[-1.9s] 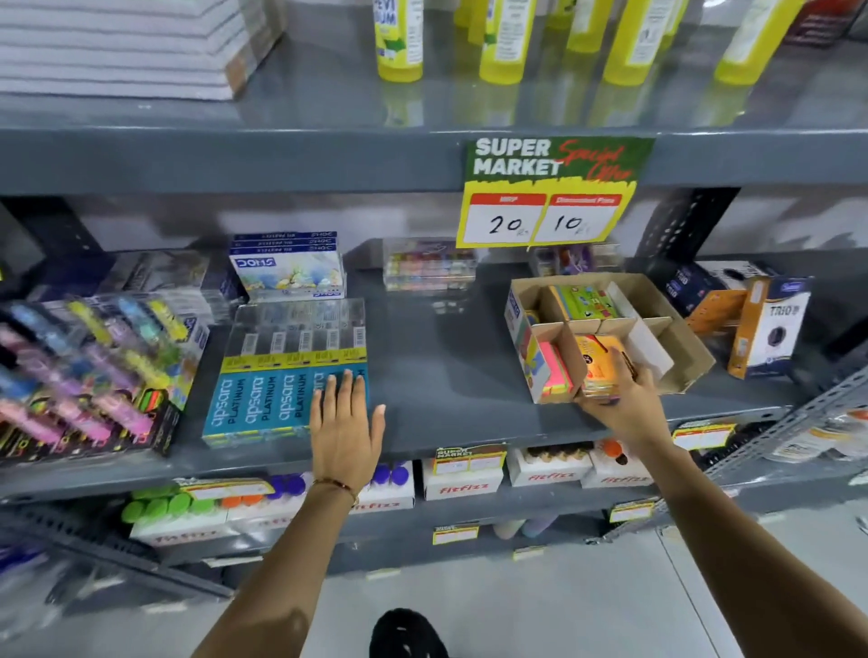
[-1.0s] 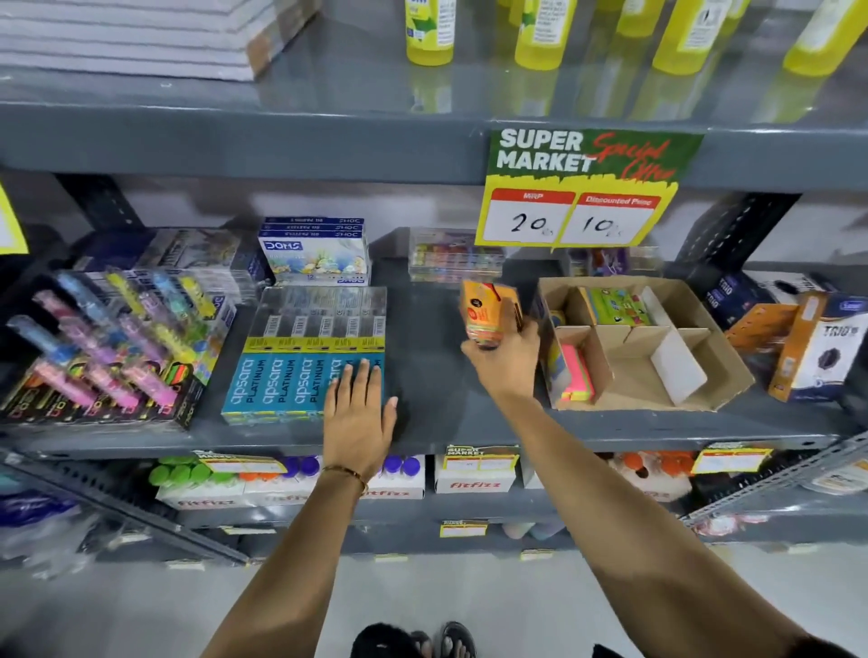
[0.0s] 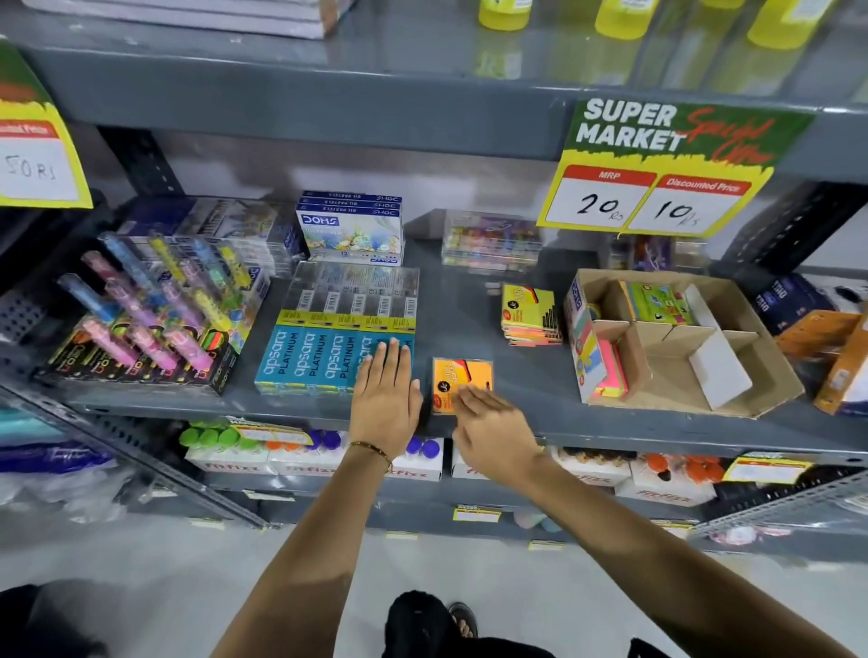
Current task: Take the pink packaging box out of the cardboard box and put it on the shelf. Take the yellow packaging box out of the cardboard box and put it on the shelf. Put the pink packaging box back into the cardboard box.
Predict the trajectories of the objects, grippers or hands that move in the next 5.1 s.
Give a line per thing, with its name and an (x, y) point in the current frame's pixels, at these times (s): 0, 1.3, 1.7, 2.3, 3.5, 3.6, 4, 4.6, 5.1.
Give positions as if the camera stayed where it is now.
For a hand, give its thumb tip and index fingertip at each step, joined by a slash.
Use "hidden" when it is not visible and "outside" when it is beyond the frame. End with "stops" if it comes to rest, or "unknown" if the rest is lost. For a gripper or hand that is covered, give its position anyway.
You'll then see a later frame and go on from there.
pink packaging box: hidden (521, 313) (456, 311) (454, 327) (454, 327) (454, 327) (454, 327) (454, 327) hidden
orange packaging box: hidden hidden (530, 316) (527, 316) (459, 385) stops
yellow packaging box: hidden hidden hidden hidden (528, 310) (524, 338) (528, 358) (534, 389) (534, 389)
pink packaging box: hidden hidden hidden hidden hidden (530, 317) (530, 317) (468, 308) (455, 319)
right hand: (461, 432)/(458, 409) (551, 341)/(524, 305) (491, 351)/(463, 322) (552, 340)/(526, 306) (512, 325)/(543, 303) (510, 352)/(539, 323) (510, 352)/(537, 336) (444, 319)/(487, 309) (427, 338)/(476, 320)

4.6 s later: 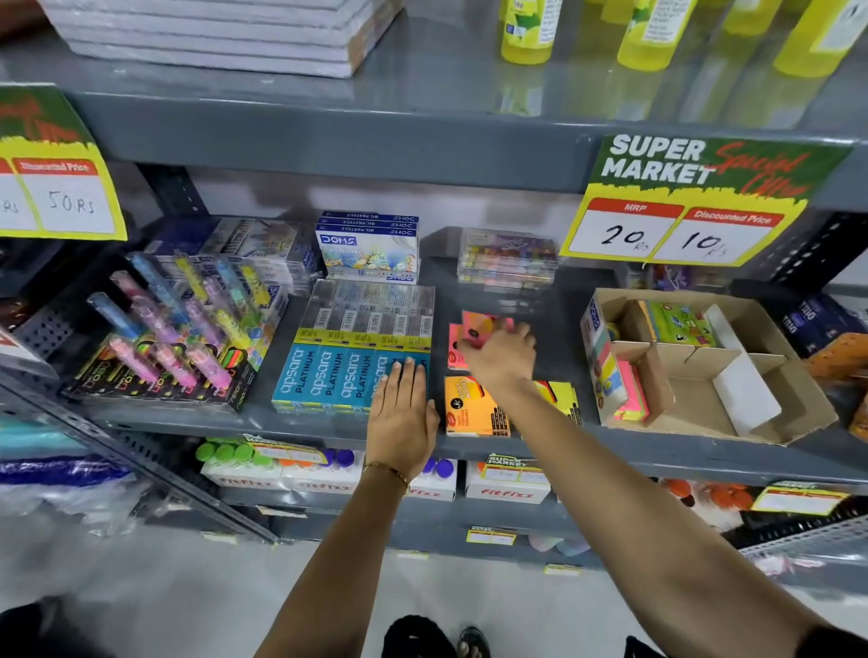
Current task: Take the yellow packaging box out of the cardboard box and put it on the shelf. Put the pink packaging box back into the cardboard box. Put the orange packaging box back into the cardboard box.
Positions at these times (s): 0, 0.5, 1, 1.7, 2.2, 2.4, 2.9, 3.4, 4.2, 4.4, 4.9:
orange packaging box: (473, 407) (473, 407) (473, 407) (473, 407) (473, 407) (462, 402) (469, 392) (656, 364) (686, 401) (709, 404) (709, 404)
pink packaging box: (484, 328) (471, 339) (670, 351) (690, 399) (700, 409) (700, 409) (700, 409) hidden hidden hidden hidden
left hand: (429, 402)/(415, 377) (429, 402)/(417, 380) (454, 394)/(440, 377) (451, 393)/(435, 379) (432, 391)/(417, 371) (415, 401)/(399, 380) (417, 403)/(400, 379) (497, 400)/(479, 379) (496, 410)/(480, 382) (497, 408)/(478, 379) (497, 404)/(479, 388)
right hand: (460, 338)/(503, 329) (442, 357)/(492, 339) (636, 371)/(691, 353) (649, 415)/(684, 408) (562, 372)/(561, 359) (458, 397)/(490, 377) (438, 415)/(490, 379) (629, 386)/(671, 363) (706, 355)/(702, 369) (579, 386)/(585, 375) (528, 428)/(560, 392)

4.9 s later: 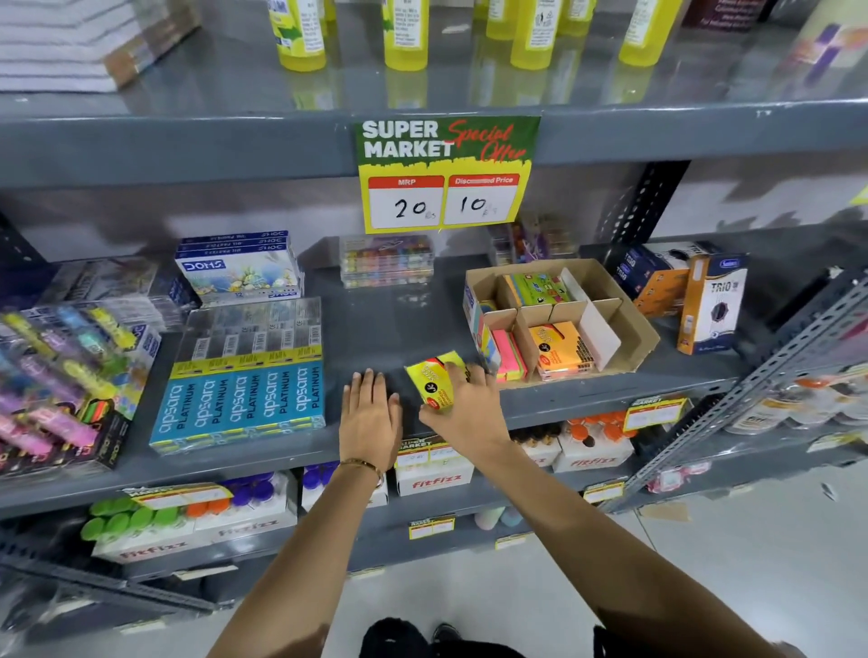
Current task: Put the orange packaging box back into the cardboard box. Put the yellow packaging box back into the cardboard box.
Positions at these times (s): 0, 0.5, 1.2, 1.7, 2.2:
yellow packaging box: (437, 379) (560, 334) (564, 339) stops
left hand: (392, 393)/(377, 383) (433, 401)/(419, 383) (549, 380)/(564, 342) (536, 366)/(541, 352) (545, 363)/(549, 346)
right hand: (422, 406)/(446, 368) (545, 357)/(569, 335) (603, 364)/(592, 344) (603, 376)/(590, 354) (602, 359)/(591, 349)

